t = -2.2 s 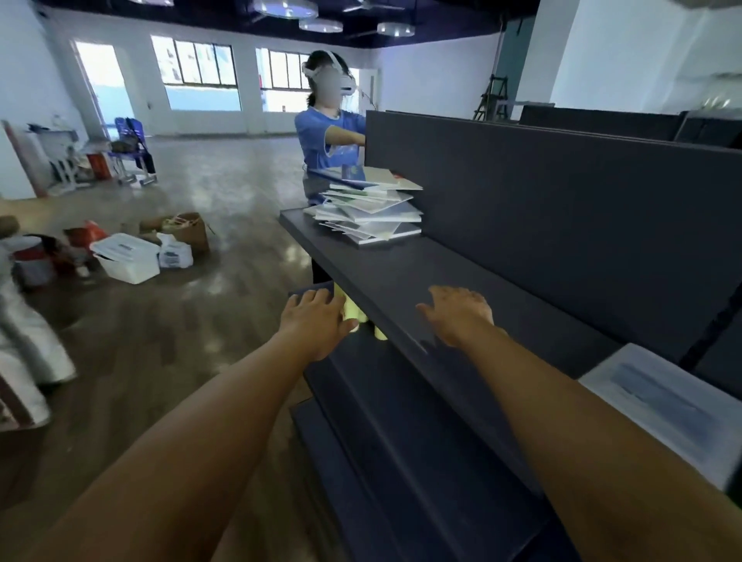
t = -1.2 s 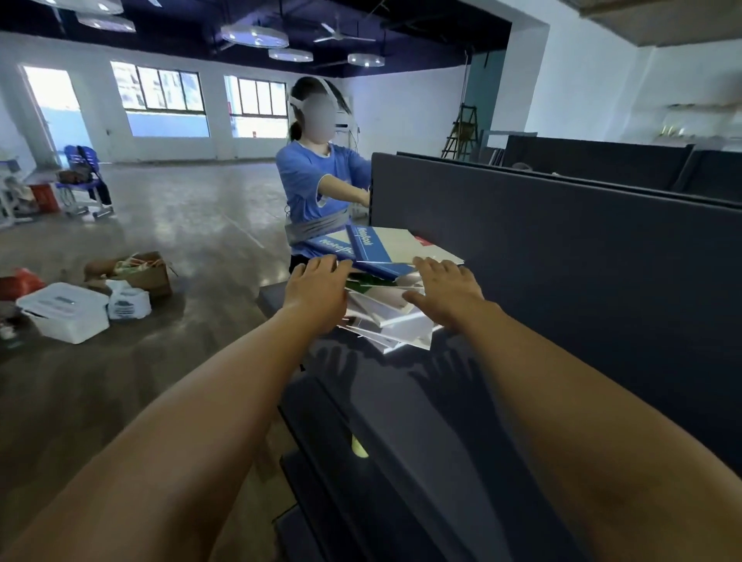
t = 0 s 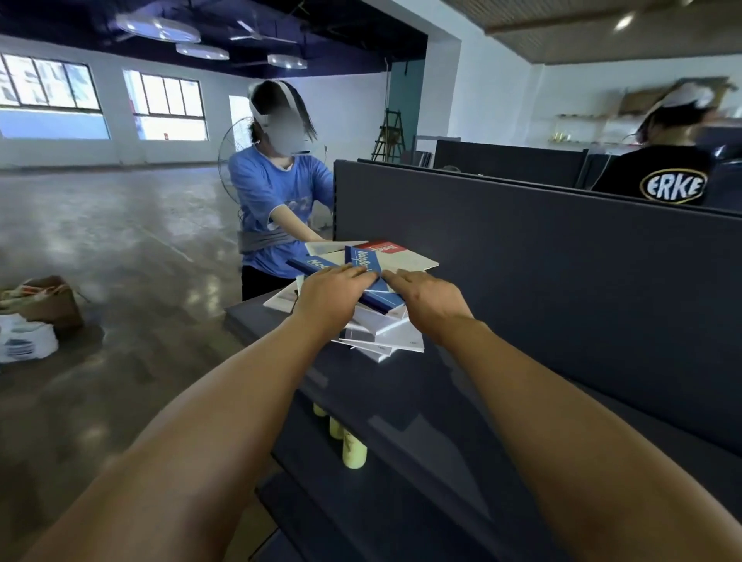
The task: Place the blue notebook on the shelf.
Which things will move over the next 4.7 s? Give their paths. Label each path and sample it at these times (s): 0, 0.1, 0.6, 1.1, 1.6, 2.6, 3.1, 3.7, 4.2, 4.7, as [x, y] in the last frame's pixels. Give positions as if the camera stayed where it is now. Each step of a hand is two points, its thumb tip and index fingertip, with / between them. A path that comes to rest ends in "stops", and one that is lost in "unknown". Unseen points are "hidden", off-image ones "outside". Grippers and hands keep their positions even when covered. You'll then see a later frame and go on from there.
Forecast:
blue notebook: [383, 267] [393, 271] [522, 326] outside hidden hidden hidden hidden hidden hidden
blue notebook: [354, 284] [359, 287] [459, 331] outside hidden hidden hidden hidden hidden hidden
left hand: [351, 282]/[376, 257] [361, 288]/[386, 261] [469, 353]/[510, 319] outside unknown
right hand: [412, 295]/[384, 263] [422, 305]/[395, 267] [547, 377]/[519, 325] outside unknown

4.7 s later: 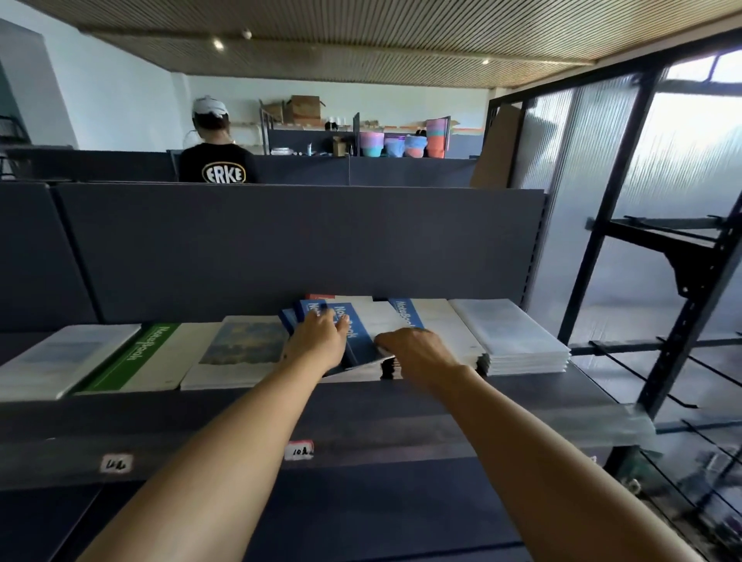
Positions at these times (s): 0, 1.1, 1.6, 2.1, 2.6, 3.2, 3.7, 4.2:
blue notebook: [366, 328] [348, 312] [434, 321] [431, 323] [453, 315] hidden hidden hidden
blue notebook: [325, 327] [323, 331] [333, 323] [337, 314] [438, 319] [430, 318] stops
left hand: [343, 311]/[332, 322] [382, 319]/[361, 330] [384, 362]/[353, 323] [371, 307]/[365, 315] [463, 338]/[473, 322] [437, 366]/[429, 320] [459, 354]/[428, 314] [449, 360]/[435, 321]
right hand: [400, 355]/[377, 338] [413, 298]/[410, 331] [483, 336]/[472, 340] [483, 332]/[477, 333] [503, 333]/[496, 332] [466, 331]/[461, 309] [455, 324]/[456, 308] [470, 323]/[460, 313]

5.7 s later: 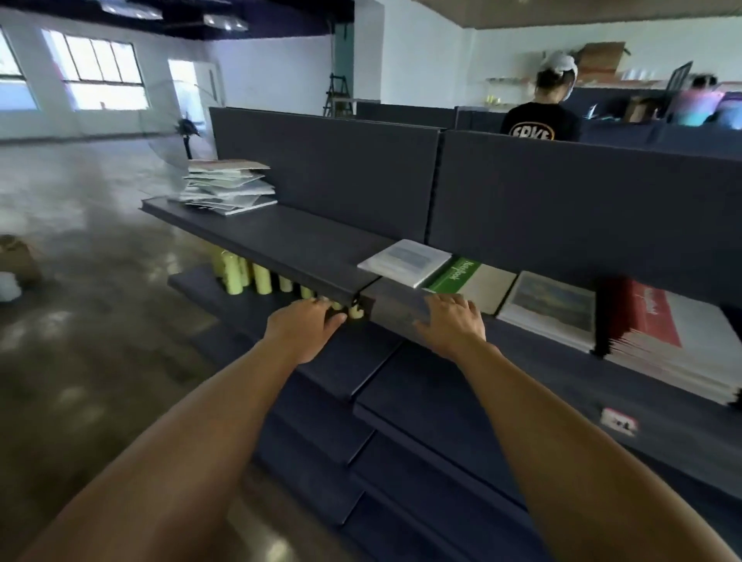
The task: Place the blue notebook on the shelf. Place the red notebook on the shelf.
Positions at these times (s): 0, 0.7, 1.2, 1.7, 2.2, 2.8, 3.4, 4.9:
red notebook: [227, 165] [227, 165] [227, 165] [227, 165] [228, 161] [223, 160] [233, 169] [511, 256]
left hand: [339, 310]/[326, 301] [243, 266]/[233, 264] [212, 230]/[205, 227] [186, 187]/[187, 177] [197, 164]/[198, 164] [196, 167]/[199, 160] [208, 175]/[218, 162] [456, 253]/[493, 238]
right hand: [410, 318]/[423, 295] [297, 265]/[306, 244] [261, 226]/[270, 209] [227, 180]/[239, 173] [204, 169]/[227, 163] [216, 166]/[210, 160] [235, 181]/[225, 169] [483, 269]/[492, 239]

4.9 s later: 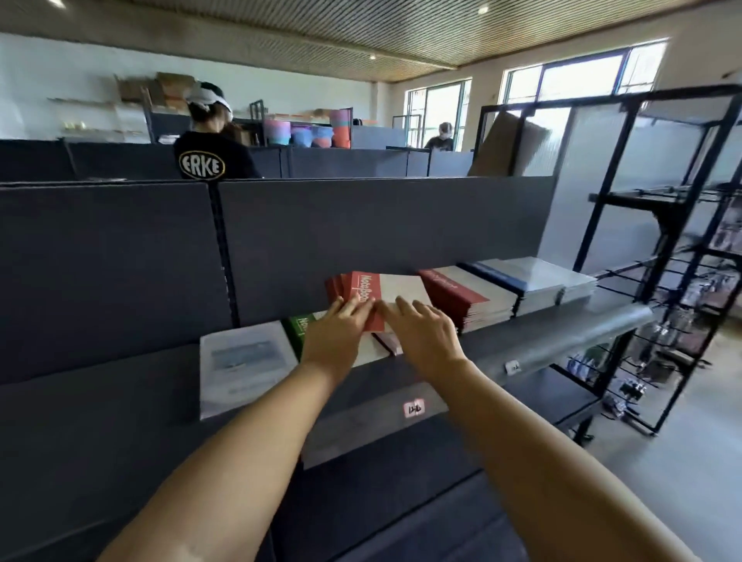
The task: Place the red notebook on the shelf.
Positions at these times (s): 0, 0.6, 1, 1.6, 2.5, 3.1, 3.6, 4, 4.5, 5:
red notebook: [385, 295] [426, 294] [454, 286] [458, 292] [440, 291] [438, 289] [437, 290] [431, 290] [429, 290] [422, 284]
left hand: [342, 321]/[371, 287] [417, 318]/[433, 286] [444, 307]/[464, 275] [481, 314]/[459, 281] [491, 303]/[449, 278] [485, 302]/[448, 277] [489, 302]/[448, 275] [487, 304]/[451, 277] [479, 305]/[444, 277] [465, 301]/[436, 290]
right hand: [393, 322]/[380, 290] [465, 329]/[452, 304] [495, 316]/[485, 297] [504, 309]/[487, 285] [496, 306]/[495, 274] [508, 308]/[503, 278] [513, 287]/[501, 275] [501, 285]/[498, 279] [494, 290]/[490, 279] [478, 286]/[473, 284]

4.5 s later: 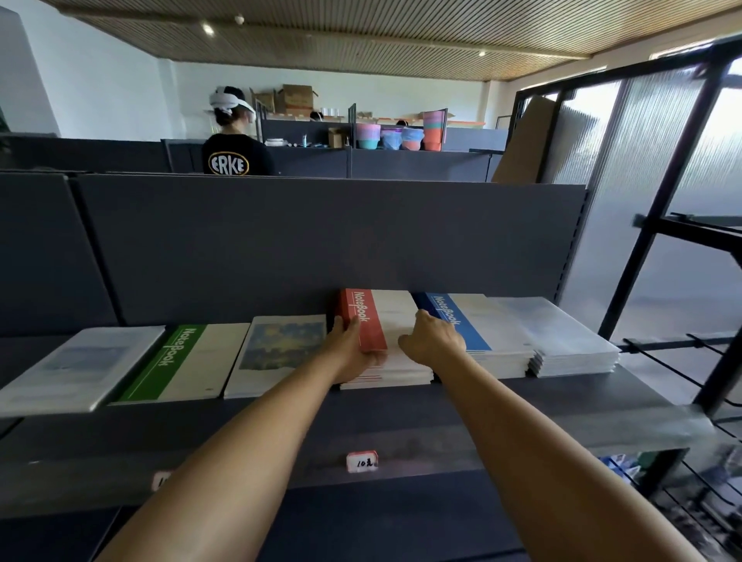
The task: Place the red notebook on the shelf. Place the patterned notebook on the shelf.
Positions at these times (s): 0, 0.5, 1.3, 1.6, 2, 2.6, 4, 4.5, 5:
left hand: [385, 354]/[357, 307] [338, 347]/[318, 323] outside outside outside outside outside outside outside
right hand: [409, 338]/[419, 321] [365, 329]/[376, 323] outside outside outside outside outside outside outside

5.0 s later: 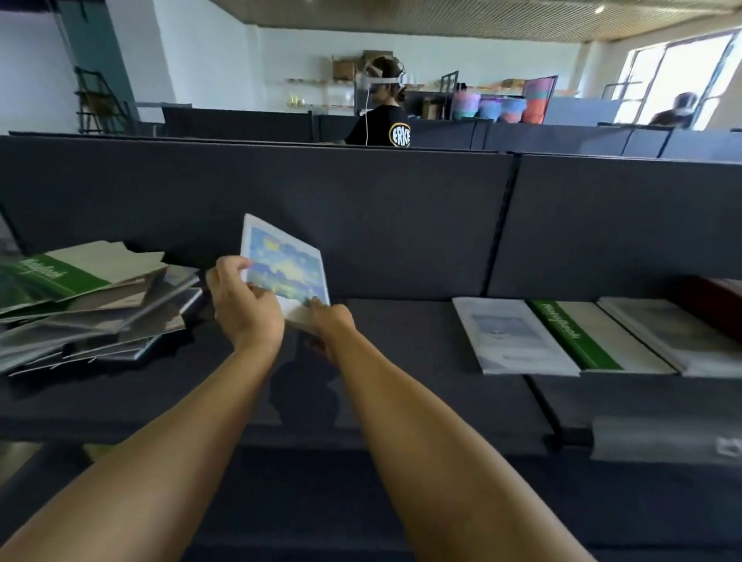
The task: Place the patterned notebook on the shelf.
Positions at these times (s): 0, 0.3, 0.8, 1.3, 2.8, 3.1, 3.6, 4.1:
patterned notebook: [285, 271] [377, 290] [554, 325] [643, 332] [719, 333] [716, 331] [727, 332] [734, 332]
left hand: [247, 294]/[245, 265] [337, 308]/[322, 282] [499, 342]/[496, 323] [582, 336]/[581, 318] [691, 364]/[678, 334] [683, 363]/[671, 335] [681, 362]/[676, 338] [639, 368]/[608, 352]
right hand: [304, 299]/[314, 315] [417, 302]/[424, 300] [601, 343]/[604, 335] [700, 353]/[694, 339] [728, 359]/[732, 352] [727, 360]/[732, 351] [731, 361]/[734, 352] [676, 364]/[669, 340]

